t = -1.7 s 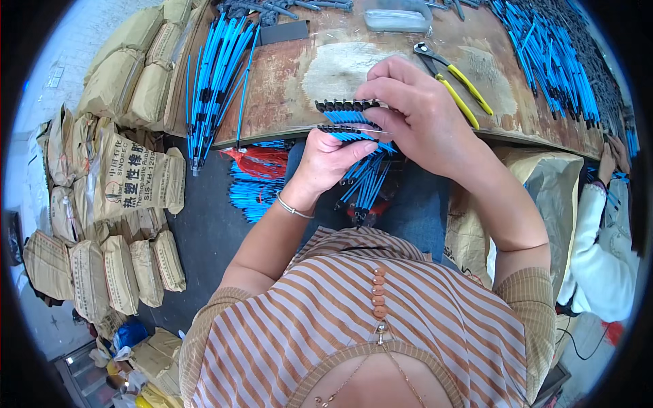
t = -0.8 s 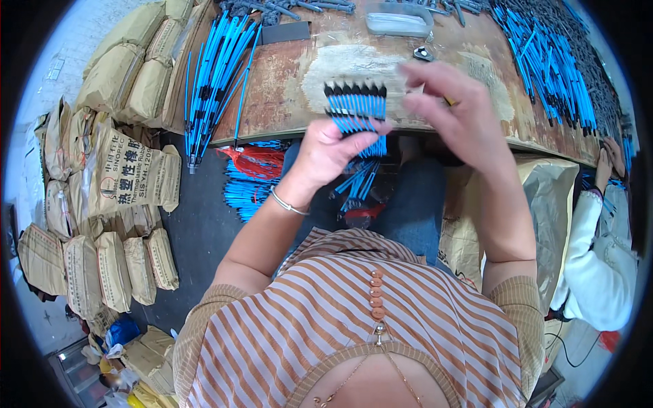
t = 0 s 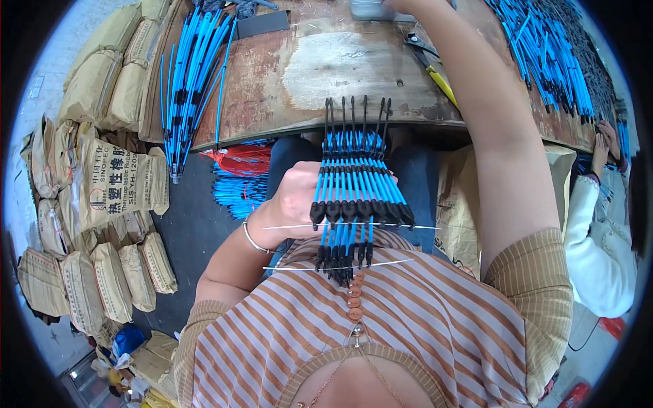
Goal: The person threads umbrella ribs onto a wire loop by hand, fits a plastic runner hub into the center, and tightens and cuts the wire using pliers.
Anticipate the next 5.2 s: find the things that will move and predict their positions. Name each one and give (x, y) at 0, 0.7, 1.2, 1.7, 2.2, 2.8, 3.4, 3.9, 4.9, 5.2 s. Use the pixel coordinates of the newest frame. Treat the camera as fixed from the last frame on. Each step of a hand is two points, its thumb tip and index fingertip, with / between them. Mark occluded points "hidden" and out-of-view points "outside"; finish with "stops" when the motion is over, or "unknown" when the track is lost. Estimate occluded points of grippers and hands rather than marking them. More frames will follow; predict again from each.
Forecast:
bundle of blue and black umbrella ribs: (353, 184) (353, 178) (348, 178) (348, 177) (346, 175) (341, 174) (336, 163) (329, 159) (341, 161) (342, 159)
left hand: (361, 217)/(372, 190) (350, 204)/(354, 189) (348, 204)/(353, 187) (341, 207)/(355, 180) (339, 205)/(351, 182) (345, 206)/(359, 181) (346, 185)/(352, 175) (337, 182)/(346, 170) (348, 189)/(352, 178) (339, 187)/(352, 170)
right hand: outside (428, 112)/(418, 103) (419, 103)/(410, 95) (426, 102)/(417, 92) (413, 98)/(405, 89) (391, 83)/(380, 77) (368, 76)/(365, 72) (359, 69)/(334, 56) (391, 78)/(372, 75) (393, 75)/(366, 74)

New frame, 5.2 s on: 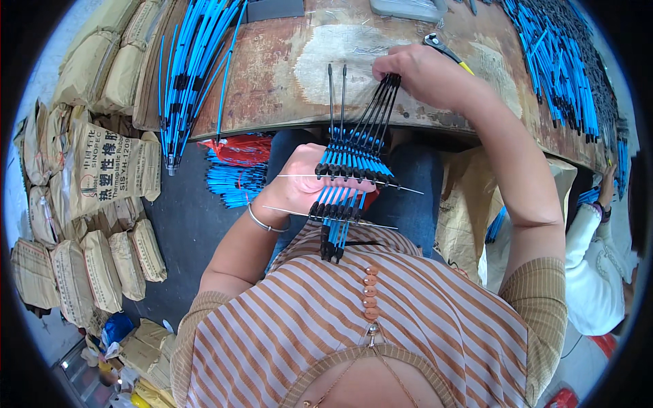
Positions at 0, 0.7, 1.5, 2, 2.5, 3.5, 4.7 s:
bundle of blue and black umbrella ribs: (353, 159) (347, 153) (345, 148) (342, 145) (342, 142) (340, 145) (363, 178)
thin metal wire: hidden (353, 64) (351, 59) (354, 62) (350, 61) (336, 57) (363, 138)
left hand: (353, 191)/(365, 172) (348, 182)/(367, 170) (346, 192)/(365, 170) (326, 184)/(358, 165) (335, 172)/(359, 164) (335, 176)/(355, 165) (376, 191)/(381, 183)
right hand: (409, 75)/(382, 71) (397, 68)/(373, 66) (389, 64)/(368, 59) (392, 68)/(372, 62) (388, 64)/(365, 60) (372, 64)/(352, 62) (357, 197)/(367, 162)

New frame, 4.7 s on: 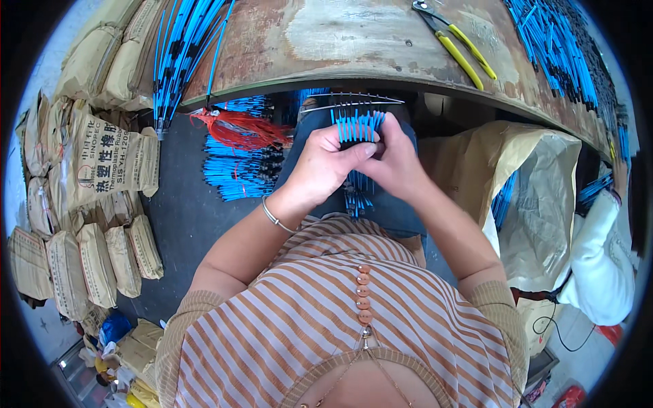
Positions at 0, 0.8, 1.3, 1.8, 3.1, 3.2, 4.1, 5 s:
bundle of blue and black umbrella ribs: (357, 138) (350, 138) (344, 134) (353, 137) (366, 119) (362, 123) (345, 121) (345, 118)
thin metal wire: (355, 96) (350, 97) (361, 100) (366, 103) (374, 90) (371, 93) (355, 87) (348, 84)
gray plastic runner hub: hidden hidden hidden hidden outside outside (311, 74) (315, 71)
left hand: (371, 149)/(376, 141) (352, 124)/(352, 104) (321, 99)/(326, 89) (283, 107)/(251, 36) outside outside (298, 76)/(307, 50) (325, 107)/(312, 59)
right hand: (351, 160)/(361, 123) (334, 144)/(355, 120) (331, 138)/(351, 119) (339, 135)/(358, 119) (352, 121)/(368, 107) (349, 125)/(365, 109) (330, 126)/(350, 110) (328, 123)/(349, 107)

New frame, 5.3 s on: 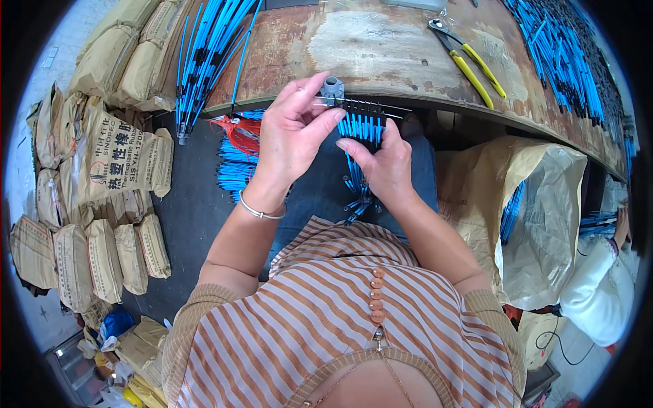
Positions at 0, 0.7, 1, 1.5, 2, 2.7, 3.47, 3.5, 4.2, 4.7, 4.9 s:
bundle of blue and black umbrella ribs: (360, 133) (348, 139) (348, 140) (342, 147) (343, 155) (349, 167) (349, 156) (348, 156) (345, 161) (336, 168) (340, 171)
thin metal wire: (363, 102) (349, 104) (338, 94) (334, 96) (339, 103) (347, 109) (350, 92) (349, 92) (328, 95) (326, 110) (328, 111)
gray plastic runner hub: (332, 90) (321, 100) (319, 96) (315, 105) (318, 117) (328, 127) (332, 92) (331, 92) (313, 107) (303, 119) (310, 126)
left hand: (342, 117)/(327, 74) (321, 124)/(315, 92) (323, 119)/(314, 87) (312, 123)/(312, 91) (314, 134)/(318, 98) (321, 148)/(331, 108) (344, 112)/(331, 96) (342, 111)/(328, 94) (320, 123)/(311, 105) (320, 132)/(313, 111) (321, 138)/(315, 109)
right hand: (342, 141)/(364, 122) (340, 140)/(356, 123) (339, 134)/(355, 117) (334, 132)/(355, 129) (334, 135)/(348, 131) (340, 146)/(330, 142) (345, 125)/(349, 125) (343, 126)/(349, 129) (324, 135)/(345, 136) (331, 147)/(345, 142) (332, 150)/(343, 143)

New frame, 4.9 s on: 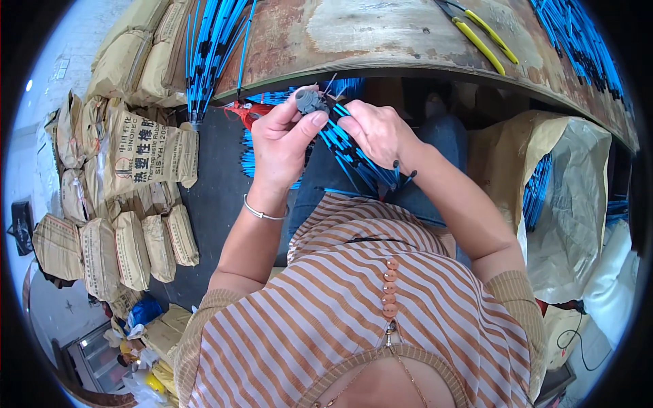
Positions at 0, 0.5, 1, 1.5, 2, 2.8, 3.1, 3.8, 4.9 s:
bundle of blue and black umbrella ribs: (345, 145) (336, 158) (333, 168) (329, 165) (341, 152) (354, 167) (351, 161) (360, 182) (360, 186)
thin metal wire: (329, 86) (304, 89) hidden hidden hidden (360, 107) hidden hidden hidden
gray plastic runner hub: (310, 101) (288, 106) (284, 129) (281, 116) (307, 100) (337, 106) (336, 101) (364, 127) (367, 132)
yellow-handled pliers: (467, 22) (467, 22) (467, 22) (467, 22) (463, 18) (424, 100) (412, 104) (442, 162) (438, 179)
left hand: (321, 111)/(314, 85) (315, 112)/(302, 93) (313, 147)/(306, 108) (309, 113)/(309, 107) (336, 103)/(332, 103) (385, 139)/(369, 101) (384, 129)/(366, 94) (395, 168)/(397, 123) (398, 173)/(404, 139)
right hand: (337, 125)/(348, 117) (316, 130)/(320, 119) (325, 140)/(328, 140) (319, 141)/(329, 141) (470, 27)/(480, 11) (464, 96)/(426, 76) (448, 115)/(415, 86) (465, 204)/(445, 132) (465, 238)/(435, 204)

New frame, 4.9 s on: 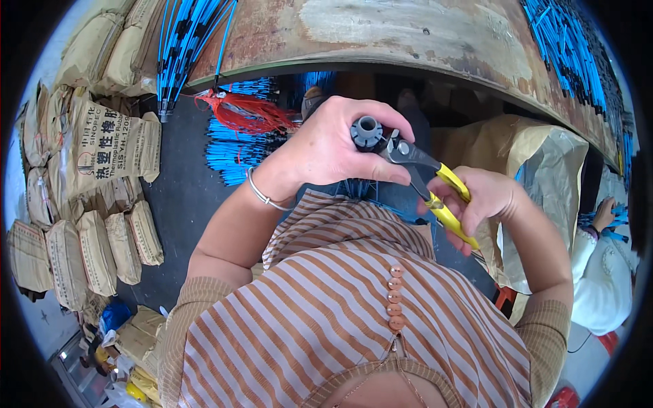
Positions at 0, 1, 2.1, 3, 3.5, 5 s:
bundle of blue and black umbrella ribs: (357, 189) (359, 179) (355, 171) (359, 177) (359, 184) (362, 186)
gray plastic runner hub: (366, 132) (359, 109) (339, 106) (350, 114) (356, 124) (353, 125)
yellow-handled pliers: (431, 182) (437, 146) (430, 119) (428, 145) (428, 162) (434, 167)
left hand: (398, 176)/(405, 142) (405, 147)/(390, 124) (383, 146)/(376, 112) (380, 173)/(388, 131) (382, 177)/(390, 134) (383, 167)/(385, 144)
right hand: (460, 241)/(424, 205) (467, 188)/(457, 177) (465, 120)/(448, 101) (451, 195)/(439, 135) (448, 204)/(439, 157) (475, 198)/(453, 172)

